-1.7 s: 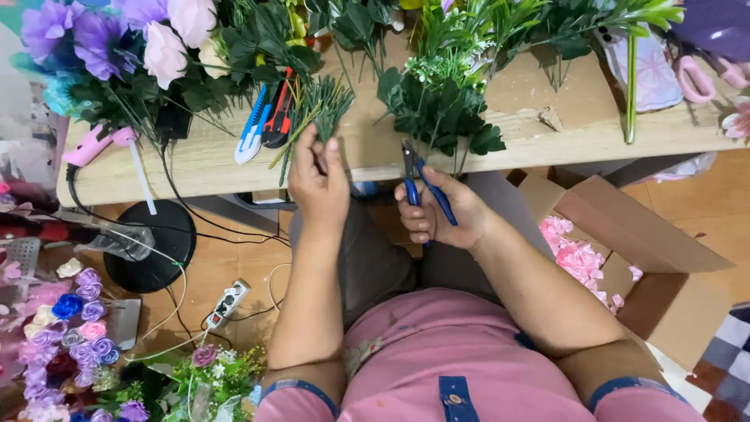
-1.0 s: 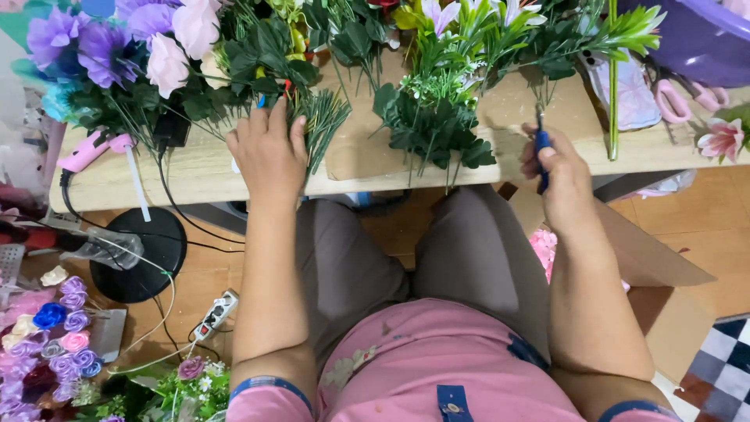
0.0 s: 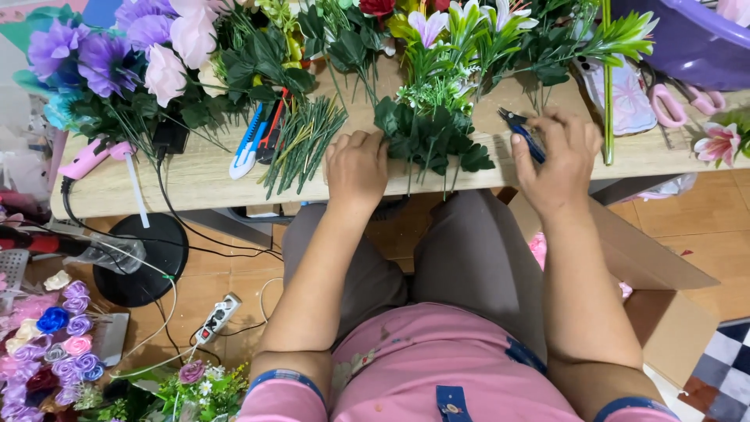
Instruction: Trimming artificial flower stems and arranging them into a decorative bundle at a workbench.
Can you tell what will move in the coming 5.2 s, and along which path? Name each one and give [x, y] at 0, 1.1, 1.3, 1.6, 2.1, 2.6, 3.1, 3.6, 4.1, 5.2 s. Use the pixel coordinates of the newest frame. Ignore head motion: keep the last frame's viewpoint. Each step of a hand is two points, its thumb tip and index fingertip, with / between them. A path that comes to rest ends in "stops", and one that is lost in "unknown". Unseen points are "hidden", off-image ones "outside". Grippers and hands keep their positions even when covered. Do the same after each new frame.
blue-handled wire cutters: [523, 130] [552, 159] stops
bunch of white-purple lilies: [436, 94] [453, 88] [452, 87] [449, 88] [441, 92] [435, 91] [433, 94] [434, 93] [437, 92] [451, 102]
left hand: [387, 145]/[381, 137] [422, 159]/[429, 166] [426, 164]/[431, 174] [437, 166]/[435, 174] [436, 156]/[432, 173] [417, 166]/[430, 166] [416, 170]/[427, 166] [415, 171]/[424, 165] [407, 173]/[422, 165] [417, 188]/[424, 189]
right hand: [519, 135]/[532, 124] [445, 163]/[447, 159] [445, 161]/[449, 156] [445, 162]/[447, 155] [444, 163]/[445, 157] [456, 153]/[459, 150] [449, 166]/[453, 164] [446, 182]/[445, 174] [476, 156]/[484, 140] [448, 175]/[457, 155]

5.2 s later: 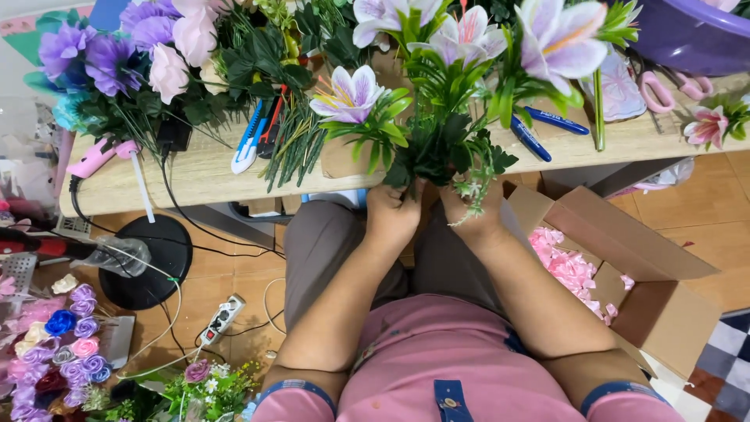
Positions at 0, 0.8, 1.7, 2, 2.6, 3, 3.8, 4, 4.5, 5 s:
bunch of white-purple lilies: [443, 94] [422, 90] [464, 136] [454, 138] [439, 99] [427, 97] [413, 96] [384, 96] [344, 100] [313, 103]
left hand: [414, 180]/[420, 181] [414, 189]/[418, 196] [419, 196]/[418, 208] [414, 201]/[420, 201] [417, 180]/[424, 180] [410, 176]/[417, 174] [406, 195]/[404, 181] [389, 188]/[392, 179] [384, 174]/[381, 161] [391, 167]/[388, 160]
right hand: [443, 165]/[451, 146] [442, 172]/[447, 203] [430, 171]/[440, 175] [458, 179]/[459, 167] [438, 180]/[466, 170] [428, 190]/[442, 174] [406, 221]/[416, 199] [414, 248]/[412, 229] [475, 402]/[472, 383] [481, 186]/[493, 182]

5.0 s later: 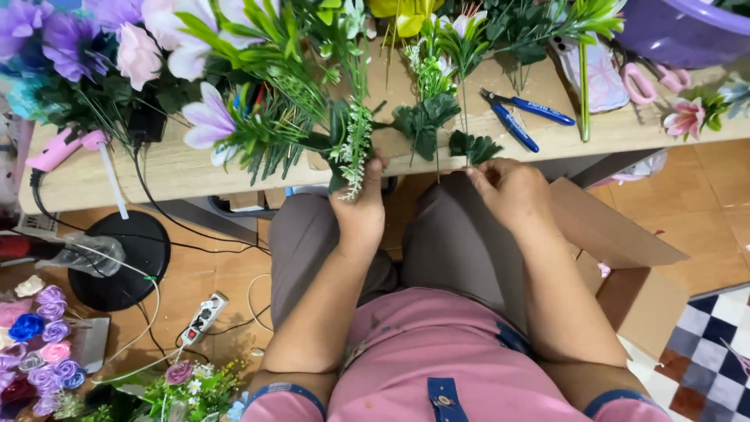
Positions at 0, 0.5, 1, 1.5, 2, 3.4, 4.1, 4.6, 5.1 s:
bunch of white-purple lilies: [299, 91] [322, 83] [336, 80] [392, 83] [397, 104] [319, 89] [338, 94] [369, 96] [347, 93]
white lily sprig with leaves: [466, 84] [462, 85] [473, 60] [471, 51] hidden hidden hidden hidden hidden
small white lily sprig with leaves: [429, 94] [429, 94] [429, 94] hidden hidden [446, 84] [439, 95] [443, 112] [445, 163]
left hand: [380, 159]/[377, 152] [386, 167]/[379, 152] [388, 168]/[385, 158] [414, 183]/[415, 179] [405, 191]/[411, 184] [388, 166]/[390, 164] [396, 164]/[398, 172] [414, 176]/[415, 189] [392, 180]/[388, 178]
right hand: [469, 178]/[481, 175] [459, 172]/[467, 174] [464, 166]/[468, 165] [443, 182]/[444, 190] [454, 187]/[444, 190] [456, 158]/[458, 165] [443, 175]/[444, 188] [431, 179]/[438, 185] [454, 172]/[451, 171]

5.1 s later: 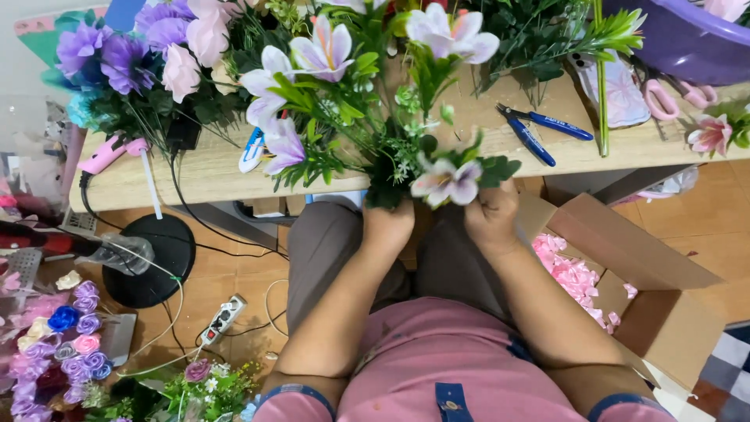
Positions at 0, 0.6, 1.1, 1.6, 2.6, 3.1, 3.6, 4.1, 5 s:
bunch of white-purple lilies: [366, 105] [385, 127] [384, 137] [406, 133] outside [518, 2] [517, 3] [520, 6] outside
small white lily sprig with leaves: [459, 173] [463, 207] [463, 190] [488, 141] hidden hidden hidden hidden hidden
left hand: [407, 190]/[404, 187] [409, 200]/[401, 193] [418, 199]/[414, 195] [434, 188]/[431, 186] [493, 88]/[488, 98] [482, 97]/[468, 108] [472, 95]/[461, 97] [446, 107]/[435, 84] [511, 81]/[510, 43]
right hand: [468, 183]/[465, 182] [467, 218]/[506, 215] [439, 205]/[440, 182] [450, 186]/[462, 181] [504, 81]/[514, 75] [507, 86]/[516, 76] [506, 85]/[514, 75] [540, 69]/[552, 76] [571, 39]/outside

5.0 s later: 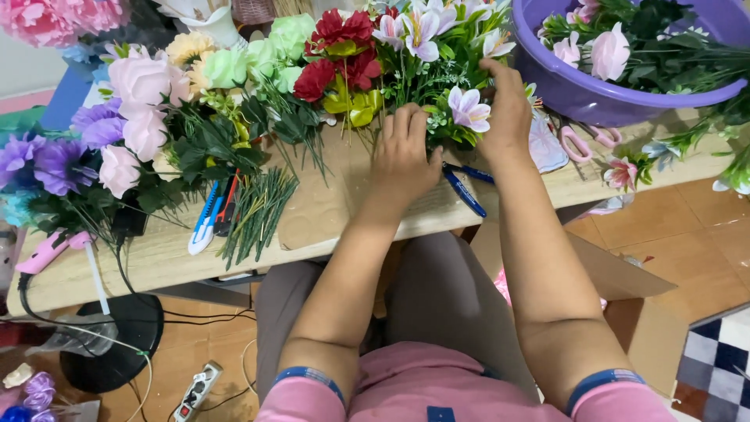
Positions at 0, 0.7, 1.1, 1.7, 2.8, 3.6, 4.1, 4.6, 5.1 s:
bunch of pink lilies: [668, 53] [668, 53] [668, 53] [668, 53] [668, 53] [668, 53] [668, 53] [683, 59] [703, 34]
left hand: [435, 146]/[427, 114] [432, 108]/[399, 82] [427, 119]/[397, 97] [432, 114]/[393, 79] [445, 130]/[385, 100] [446, 141]/[390, 104] [431, 131]/[398, 99] [443, 140]/[396, 105] [447, 143]/[391, 104]
right hand: [482, 105]/[482, 63] [455, 93]/[462, 80] [490, 90]/[512, 74] [447, 84]/[483, 46] [438, 99]/[473, 54] [599, 65]/[640, 28] outside [728, 63]/[749, 59] outside

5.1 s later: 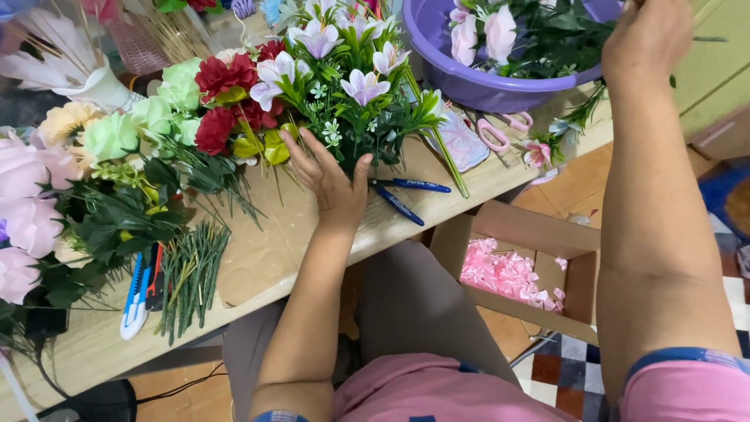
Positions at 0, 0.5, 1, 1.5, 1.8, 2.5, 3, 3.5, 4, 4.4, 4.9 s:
bunch of pink lilies: [562, 21] [586, 29] [473, 72] [442, 107] [307, 158] [274, 291] [261, 298] [252, 302] [257, 293] [264, 280] [270, 267]
left hand: [368, 158]/[301, 133] [366, 158]/[298, 132] [358, 165]/[290, 137] [335, 189]/[256, 163] [357, 252]/[326, 211] [304, 338]/[307, 318] [312, 332]/[320, 322] [325, 323]/[328, 325] [327, 329]/[329, 324] [286, 344]/[291, 308] [314, 355]/[324, 338]
right hand: [643, 8]/[637, 6] [626, 4]/[622, 9] [569, 30]/[566, 36] [459, 144]/[453, 141] [384, 240]/[378, 235] [307, 346]/[321, 335] [319, 334]/[325, 339] [336, 339]/[371, 283] [335, 368]/[341, 327] outside [351, 366]/[369, 330]

